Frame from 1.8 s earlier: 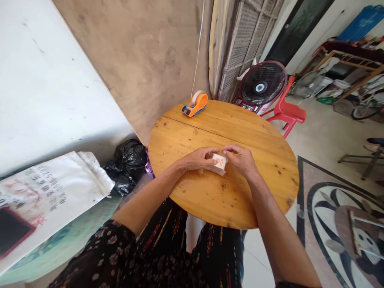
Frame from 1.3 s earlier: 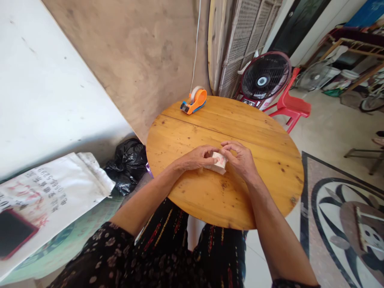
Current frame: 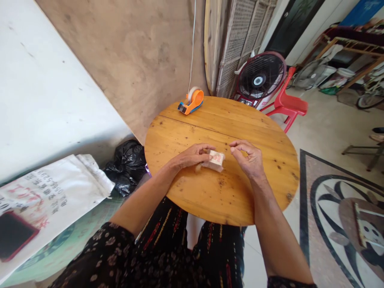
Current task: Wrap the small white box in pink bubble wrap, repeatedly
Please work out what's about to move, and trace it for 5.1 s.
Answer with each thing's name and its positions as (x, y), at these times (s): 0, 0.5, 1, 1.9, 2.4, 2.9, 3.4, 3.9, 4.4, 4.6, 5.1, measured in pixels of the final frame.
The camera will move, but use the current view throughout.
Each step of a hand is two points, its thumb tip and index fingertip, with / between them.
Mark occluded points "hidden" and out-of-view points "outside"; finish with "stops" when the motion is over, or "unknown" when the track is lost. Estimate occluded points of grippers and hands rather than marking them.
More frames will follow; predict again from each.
left hand: (213, 159)/(216, 150) (211, 160)/(216, 152) (211, 160)/(216, 152) (211, 161)/(216, 151) (210, 161)/(216, 151) (211, 160)/(216, 152) (210, 161)/(216, 151) (211, 161)/(217, 152) (209, 160)/(213, 150) (207, 163)/(211, 149) (207, 164)/(212, 156)
right hand: (231, 149)/(231, 155) (221, 158)/(215, 155) (219, 159)/(213, 158) (230, 151)/(232, 156) (221, 157)/(215, 154) (219, 159)/(213, 157) (226, 153)/(227, 156) (216, 167)/(216, 151) (216, 168)/(217, 150) (217, 168)/(217, 152) (217, 166)/(218, 161)

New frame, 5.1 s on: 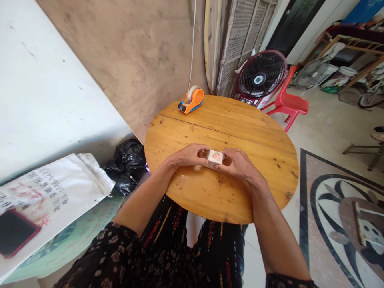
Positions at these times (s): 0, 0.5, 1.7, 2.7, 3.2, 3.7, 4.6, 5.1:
left hand: (206, 163)/(212, 155) (206, 159)/(211, 147) (203, 156)/(214, 155) (203, 156)/(211, 152) (204, 156)/(212, 152) (204, 157)/(212, 153) (207, 156)/(213, 152) (213, 156)/(214, 152)
right hand: (217, 165)/(218, 160) (217, 162)/(219, 156) (221, 163)/(222, 161) (220, 159)/(221, 151) (219, 155)/(219, 151) (220, 153)/(219, 153) (222, 150)/(221, 152) (222, 150)/(222, 153)

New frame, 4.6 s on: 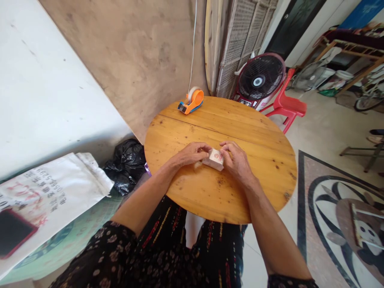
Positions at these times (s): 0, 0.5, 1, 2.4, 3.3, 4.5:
small white box: (216, 158) (216, 158) (216, 160) (215, 170) (214, 171) (207, 176)
left hand: (207, 156)/(213, 152) (213, 157)/(214, 153) (214, 162)/(214, 145) (216, 167)/(217, 160) (216, 166)/(217, 161) (211, 161)/(209, 165)
right hand: (222, 151)/(221, 153) (222, 151)/(222, 153) (224, 149)/(223, 153) (236, 143)/(234, 148) (239, 141)/(237, 147) (245, 138)/(243, 144)

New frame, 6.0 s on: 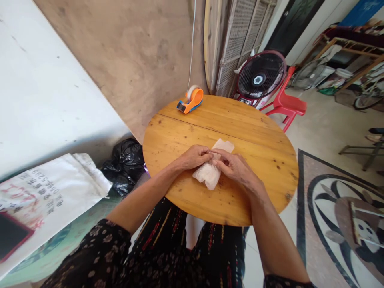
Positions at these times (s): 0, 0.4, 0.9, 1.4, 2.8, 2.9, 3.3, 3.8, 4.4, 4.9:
small white box: (208, 174) (209, 174) (209, 174) (209, 174) (217, 171) (216, 171) (216, 171) (215, 169) (214, 167) (221, 167)
pink bubble wrap sheet: (212, 166) (211, 167) (212, 165) (213, 165) (223, 161) (222, 160) (222, 161) (221, 161) (220, 159) (215, 171)
left hand: (214, 157)/(208, 161) (214, 158)/(209, 161) (212, 155)/(209, 159) (210, 154)/(209, 159) (212, 151)/(206, 154) (212, 152)/(207, 154) (216, 162)/(214, 150) (205, 159)/(210, 154) (200, 148)/(200, 148) (199, 148)/(200, 141)
right hand: (216, 162)/(210, 151) (218, 160)/(215, 156) (215, 163)/(208, 158) (214, 164)/(205, 159) (236, 159)/(233, 158) (236, 159)/(233, 157) (236, 163)/(231, 158) (233, 169)/(229, 166) (225, 153)/(220, 152) (225, 190)/(216, 193)

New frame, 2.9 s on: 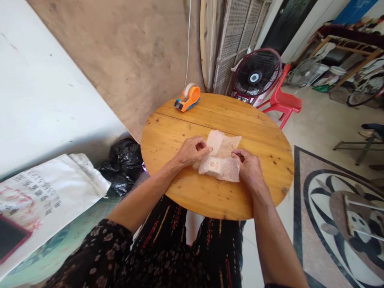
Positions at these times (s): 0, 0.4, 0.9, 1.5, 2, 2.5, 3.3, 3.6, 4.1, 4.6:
pink bubble wrap sheet: (220, 157) (220, 157) (219, 158) (218, 155) (213, 167) (216, 162) (218, 167) (210, 172) (210, 167) (213, 163)
left hand: (210, 149)/(204, 151) (214, 159)/(212, 147) (203, 156)/(208, 150) (198, 145)/(198, 145) (197, 145)/(198, 138) (197, 139)/(191, 145) (211, 153)/(204, 161) (199, 162)/(201, 165) (206, 155)/(213, 156) (207, 153)/(215, 152)
right hand: (234, 155)/(231, 153) (234, 159)/(229, 154) (231, 165)/(227, 162) (222, 149)/(218, 149) (223, 185)/(215, 188) (222, 154)/(216, 145) (219, 152)/(212, 145) (219, 152)/(212, 145) (218, 149)/(212, 142) (225, 148)/(219, 141)

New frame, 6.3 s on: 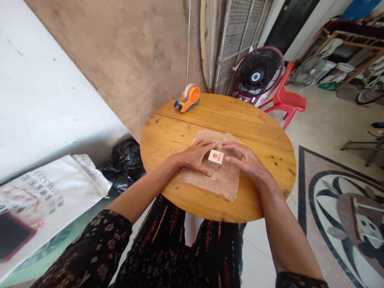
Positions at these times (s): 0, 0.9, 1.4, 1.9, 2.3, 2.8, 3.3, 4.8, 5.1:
small white box: (215, 158) (234, 154) (260, 161) stops
left hand: (210, 177)/(219, 143) (210, 176)/(217, 147) (210, 177)/(217, 148) (210, 175)/(217, 148) (209, 176)/(218, 146) (207, 154)/(207, 142) (207, 156)/(204, 140) (202, 150)/(208, 145) (201, 150)/(206, 141)
right hand: (224, 158)/(221, 149) (235, 159)/(235, 149) (259, 165)/(263, 157) (219, 170)/(212, 167) (218, 153)/(211, 147) (218, 151)/(222, 140) (218, 151)/(225, 141) (222, 147)/(227, 139) (222, 147)/(227, 139)

